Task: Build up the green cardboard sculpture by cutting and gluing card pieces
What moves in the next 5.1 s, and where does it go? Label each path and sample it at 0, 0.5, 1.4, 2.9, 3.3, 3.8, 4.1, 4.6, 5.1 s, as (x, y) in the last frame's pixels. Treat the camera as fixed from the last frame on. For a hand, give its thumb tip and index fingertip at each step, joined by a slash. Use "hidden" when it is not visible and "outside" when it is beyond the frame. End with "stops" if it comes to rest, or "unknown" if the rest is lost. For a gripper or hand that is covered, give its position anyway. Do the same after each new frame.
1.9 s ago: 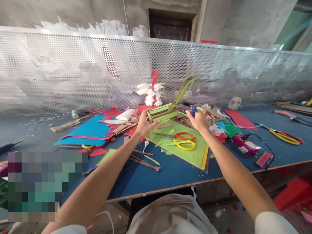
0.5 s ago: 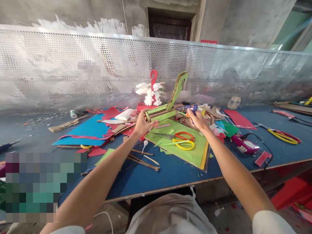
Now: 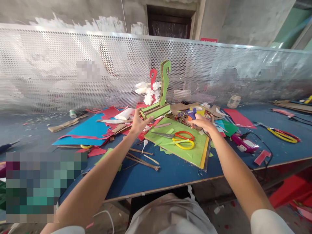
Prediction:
green cardboard swan sculpture: (159, 109) (160, 110) (163, 113) (166, 115) (164, 118) (162, 120) stops
blue hot glue gun: (192, 114) (188, 123) (189, 125) (189, 125) hidden hidden hidden hidden hidden
narrow green card strip: hidden hidden hidden (185, 112) (156, 114) (153, 115) stops
left hand: (153, 117)/(145, 108) (154, 119)/(146, 109) (156, 121)/(148, 111) (158, 123)/(151, 112) (157, 123)/(152, 110) (155, 124)/(153, 111) (148, 116)/(152, 113) (150, 119)/(153, 112) (151, 119)/(153, 112)
right hand: (188, 122)/(191, 121) (186, 129)/(193, 127) (169, 138)/(168, 142) (188, 111)/(187, 111) (163, 116)/(161, 118) (158, 115)/(155, 118) (158, 115)/(154, 118) stops

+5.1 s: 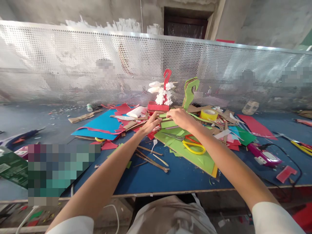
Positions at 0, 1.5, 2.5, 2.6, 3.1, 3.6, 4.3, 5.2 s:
narrow green card strip: (164, 116) (170, 115) stops
left hand: (163, 119)/(165, 112) (163, 118)/(164, 114) (148, 112)/(145, 114) (147, 113)/(144, 115) (158, 111)/(155, 108) (166, 118)/(163, 113) stops
right hand: (172, 116)/(168, 120) (182, 116)/(184, 117) (181, 115)/(186, 116) (182, 115)/(186, 116) (182, 115)/(186, 116) (181, 115)/(185, 116) (182, 115)/(186, 116) (185, 116)/(186, 115)

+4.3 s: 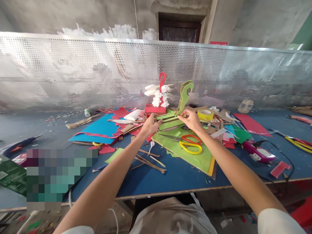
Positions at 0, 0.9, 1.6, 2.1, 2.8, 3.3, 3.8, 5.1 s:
left hand: (162, 120)/(159, 116) (162, 119)/(159, 115) (171, 129)/(175, 121) (173, 130)/(177, 121) (165, 122)/(160, 113) (165, 121)/(161, 113) (157, 115)/(157, 113) (162, 122)/(158, 114)
right hand: (178, 116)/(181, 117) (181, 117)/(182, 116) (180, 118)/(183, 113) (178, 120)/(180, 112) (177, 120)/(180, 112) (178, 120)/(180, 111) (182, 119)/(181, 109) (182, 119)/(182, 112)

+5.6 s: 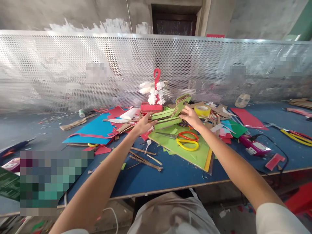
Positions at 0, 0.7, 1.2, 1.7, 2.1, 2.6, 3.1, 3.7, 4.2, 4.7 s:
green cardboard swan sculpture: (169, 118) (168, 117) (166, 118) (165, 118) (166, 115) (178, 109) (163, 105) (151, 98) (155, 90) (155, 90)
large notched brown cardboard sheet: (196, 105) (196, 105) (196, 105) (196, 105) (196, 105) (196, 105) (196, 105) (196, 105) (196, 105) (177, 88)
left hand: (158, 122)/(155, 113) (156, 117)/(154, 113) (152, 115)/(152, 116) (134, 114)/(133, 119) (133, 119)/(136, 118) (133, 121)/(139, 114) (137, 119)/(140, 111) (145, 106)/(142, 99) (143, 101)/(144, 99) (148, 107)/(148, 104)
right hand: (179, 116)/(178, 108) (176, 121)/(175, 111) (173, 116)/(173, 116) (174, 117)/(171, 117) (178, 112)/(176, 112) (188, 105)/(191, 109) (166, 97)/(168, 97) (161, 97)/(163, 96) (175, 114)/(178, 109) (176, 93)/(178, 94)

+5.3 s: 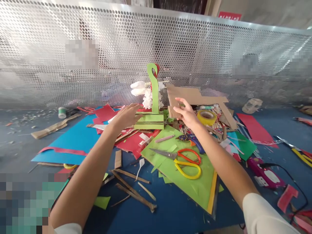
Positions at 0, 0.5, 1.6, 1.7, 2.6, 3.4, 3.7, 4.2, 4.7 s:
green cardboard swan sculpture: (151, 118) (151, 118) (151, 118) (151, 118) (151, 119) (159, 126) stops
large notched brown cardboard sheet: (189, 99) (199, 96) (186, 134) (180, 140) (171, 157) (161, 163) (153, 160) stops
left hand: (142, 115)/(143, 106) (143, 113)/(145, 107) (156, 121)/(159, 116) (152, 123)/(156, 117) (139, 110)/(140, 115) (146, 131)/(146, 122) (143, 138)/(145, 120) (118, 121)/(123, 120) (138, 138)/(131, 138)
right hand: (173, 107)/(175, 99) (181, 100)/(184, 86) (153, 138)/(154, 116) (168, 125)/(171, 107) (168, 142)/(170, 134) (162, 147)/(164, 139) (156, 145)/(160, 140) (156, 143)/(160, 139) (167, 137)/(172, 128)

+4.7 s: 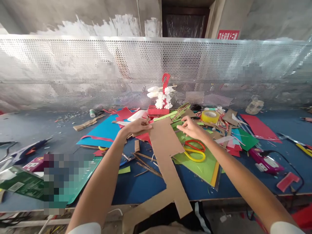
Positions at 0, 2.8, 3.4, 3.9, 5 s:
green cardboard swan sculpture: (172, 116) (167, 112) stops
left hand: (153, 128)/(147, 129) (154, 124)/(153, 125) (154, 124)/(154, 126) unknown
right hand: (175, 127)/(179, 122) (169, 110)/(170, 109) (169, 109)/(171, 110) (172, 109)/(173, 106) (192, 118)/(190, 120)

